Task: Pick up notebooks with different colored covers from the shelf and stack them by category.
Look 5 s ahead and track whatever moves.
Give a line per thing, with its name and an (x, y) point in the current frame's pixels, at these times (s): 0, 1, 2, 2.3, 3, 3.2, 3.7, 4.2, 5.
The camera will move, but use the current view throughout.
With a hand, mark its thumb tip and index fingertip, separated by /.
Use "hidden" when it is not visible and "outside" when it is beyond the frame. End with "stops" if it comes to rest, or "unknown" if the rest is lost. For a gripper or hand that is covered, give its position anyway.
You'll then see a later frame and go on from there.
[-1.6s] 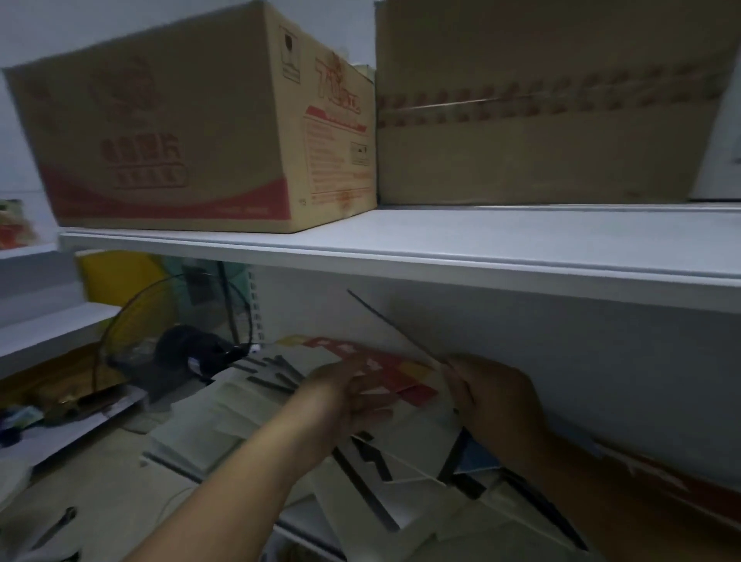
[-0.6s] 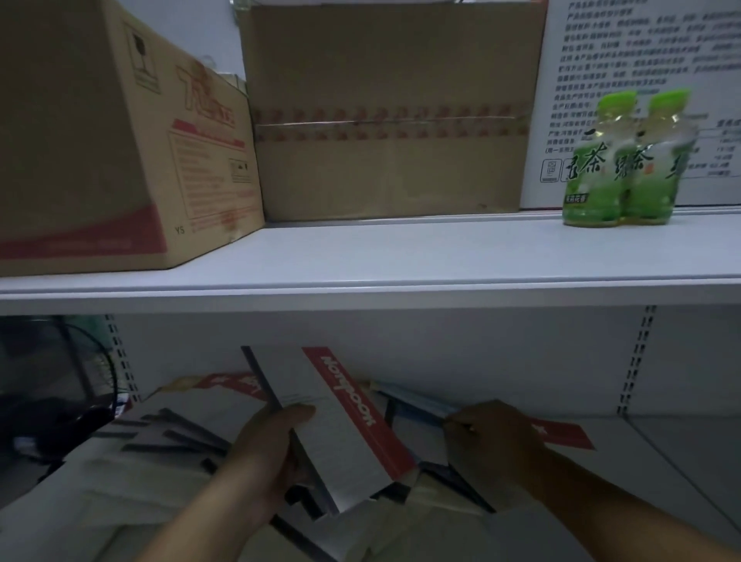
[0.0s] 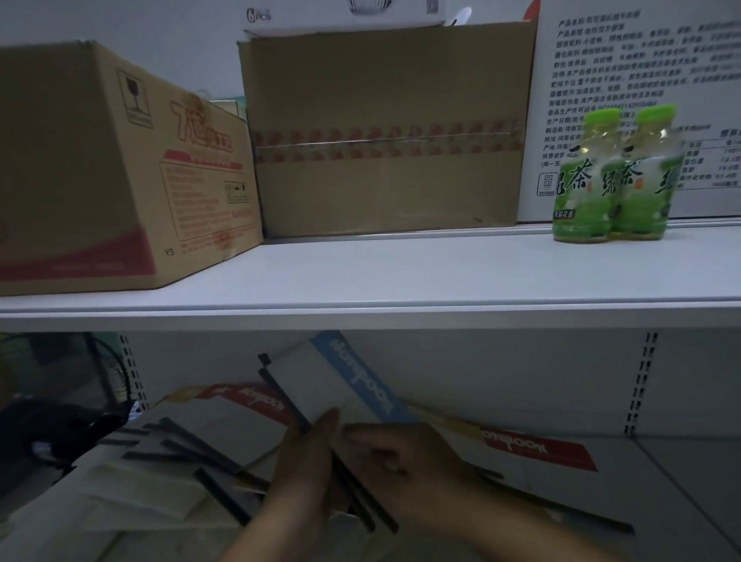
blue-striped notebook: (342, 403) (346, 408) outside outside hidden hidden hidden hidden hidden
yellow-striped notebook: hidden (396, 413) outside outside outside outside outside outside hidden
left hand: (337, 410)/(347, 410) (348, 375)/(358, 377) outside outside outside outside outside outside (710, 533)/(623, 471)
right hand: (348, 447)/(340, 458) (410, 445)/(386, 419) outside outside outside outside outside outside outside

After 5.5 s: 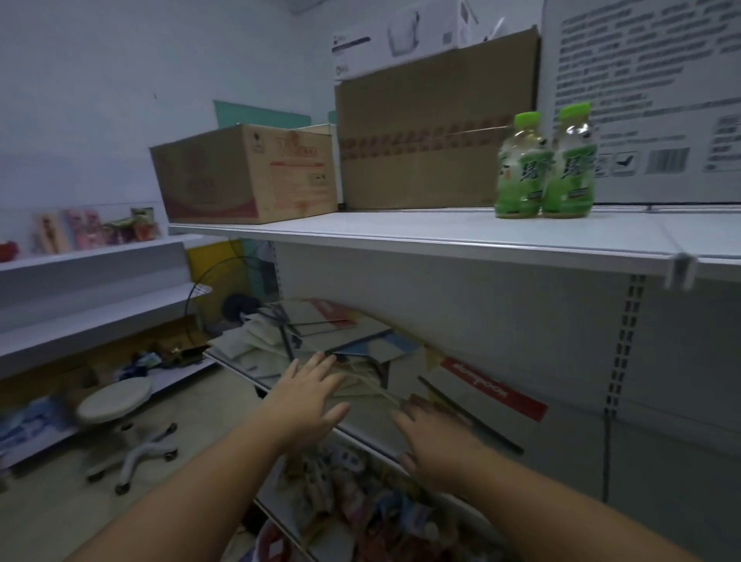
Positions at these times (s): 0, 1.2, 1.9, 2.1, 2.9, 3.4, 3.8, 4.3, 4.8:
red-striped notebook: hidden (293, 315) (276, 304) (266, 308) (237, 316) hidden hidden hidden hidden
red-striped notebook: hidden hidden hidden (285, 296) (247, 296) (245, 317) (246, 294) hidden hidden
red-striped notebook: hidden hidden hidden hidden (282, 302) (305, 312) (257, 262) (362, 347) outside
left hand: (352, 397)/(350, 364) (267, 310)/(274, 318) (265, 300)/(276, 307) (256, 307)/(262, 300) (240, 289)/(249, 297) (231, 305)/(240, 306) (233, 282)/(242, 283) (359, 329)/(372, 337) outside
right hand: (396, 446)/(391, 407) (298, 309)/(303, 319) (272, 308)/(281, 302) (267, 323)/(281, 292) (249, 302)/(255, 312) (293, 323)/(294, 326) (263, 278)/(267, 269) (357, 323)/(369, 311) outside

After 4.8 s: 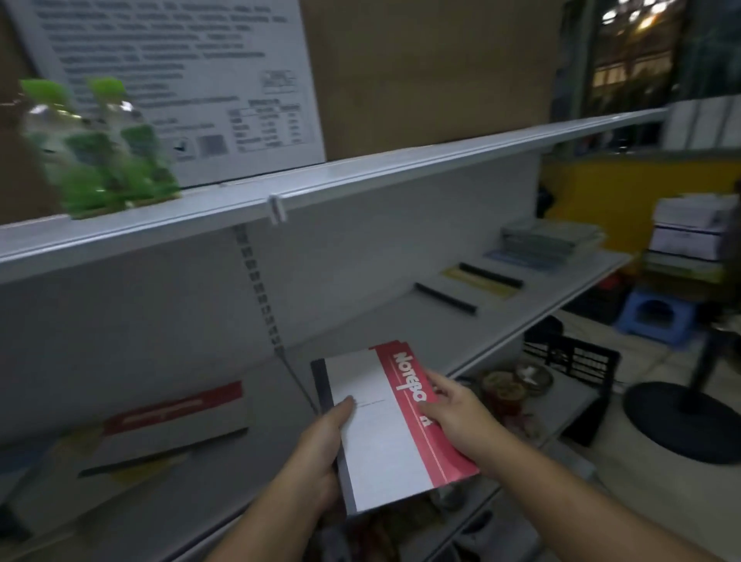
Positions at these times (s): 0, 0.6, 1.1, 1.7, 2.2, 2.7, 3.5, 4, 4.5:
red-striped notebook: (391, 426) (495, 342) (524, 288) (504, 275) (500, 273) hidden hidden hidden hidden
left hand: (364, 401)/(375, 418) (468, 321)/(469, 317) (499, 273)/(500, 275) (509, 261)/(480, 264) unknown
right hand: (413, 404)/(406, 376) (516, 320)/(509, 295) (548, 267)/(531, 266) (518, 262)/(516, 256) unknown

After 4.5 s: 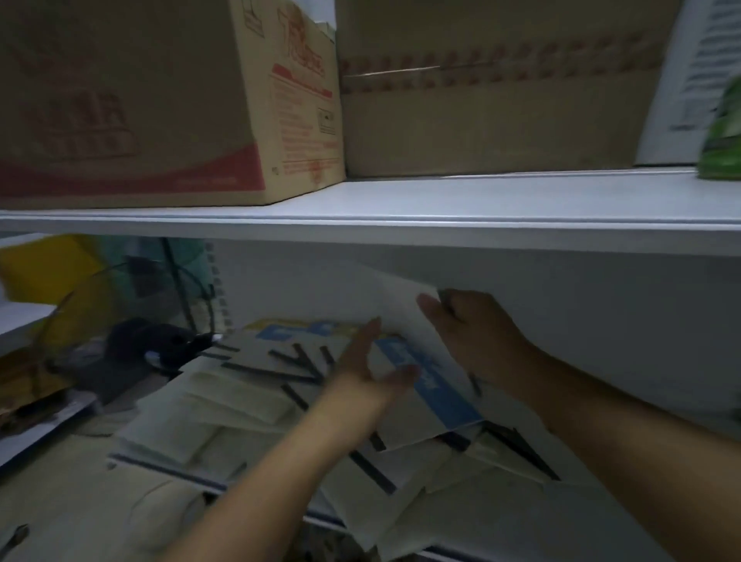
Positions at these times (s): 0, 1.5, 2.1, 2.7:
yellow-striped notebook: (411, 313) (276, 433) (333, 470) hidden
blue-striped notebook: (415, 396) (396, 350) (285, 415) (258, 436)
blue-striped notebook: hidden hidden (389, 374) (217, 400)
left hand: (415, 358)/(391, 315) (228, 437)/(227, 407) (220, 401)/(223, 383) (221, 376)/(218, 355)
right hand: (418, 295)/(441, 335) (421, 348)/(422, 337) (388, 387)/(389, 355) (283, 335)/(290, 335)

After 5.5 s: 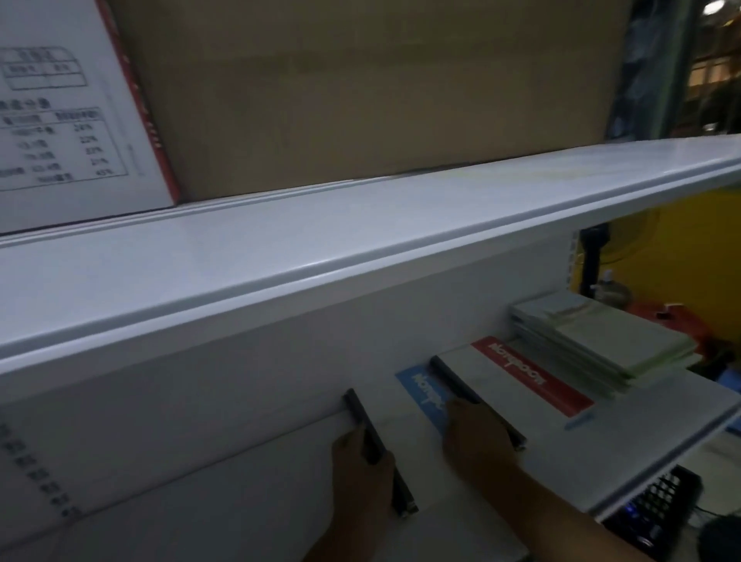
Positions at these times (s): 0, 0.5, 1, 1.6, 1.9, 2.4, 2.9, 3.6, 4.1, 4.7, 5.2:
blue-striped notebook: (415, 435) (410, 418) stops
left hand: (387, 455)/(363, 421) (290, 503)/(300, 477) outside unknown

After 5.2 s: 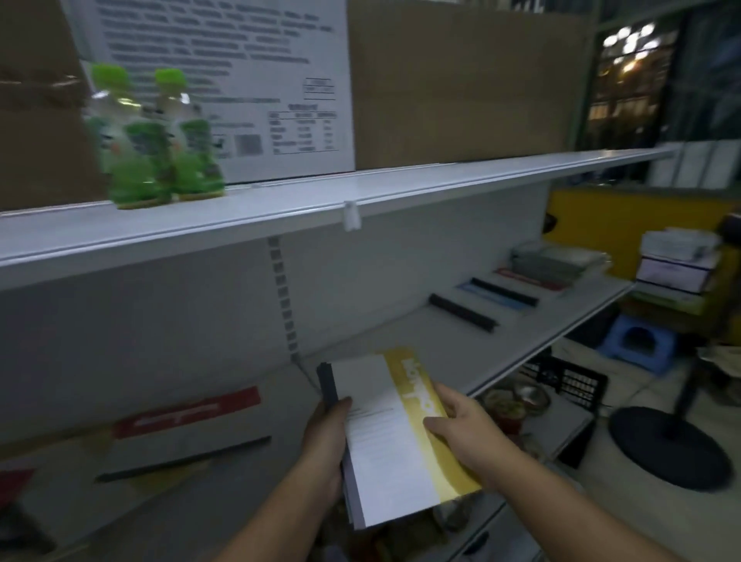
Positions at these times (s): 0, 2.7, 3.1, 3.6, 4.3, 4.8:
left hand: (352, 400)/(356, 394) (248, 389)/(194, 377) outside outside outside outside
right hand: (427, 421)/(406, 390) (351, 334)/(337, 325) (199, 499)/(128, 482) outside outside outside

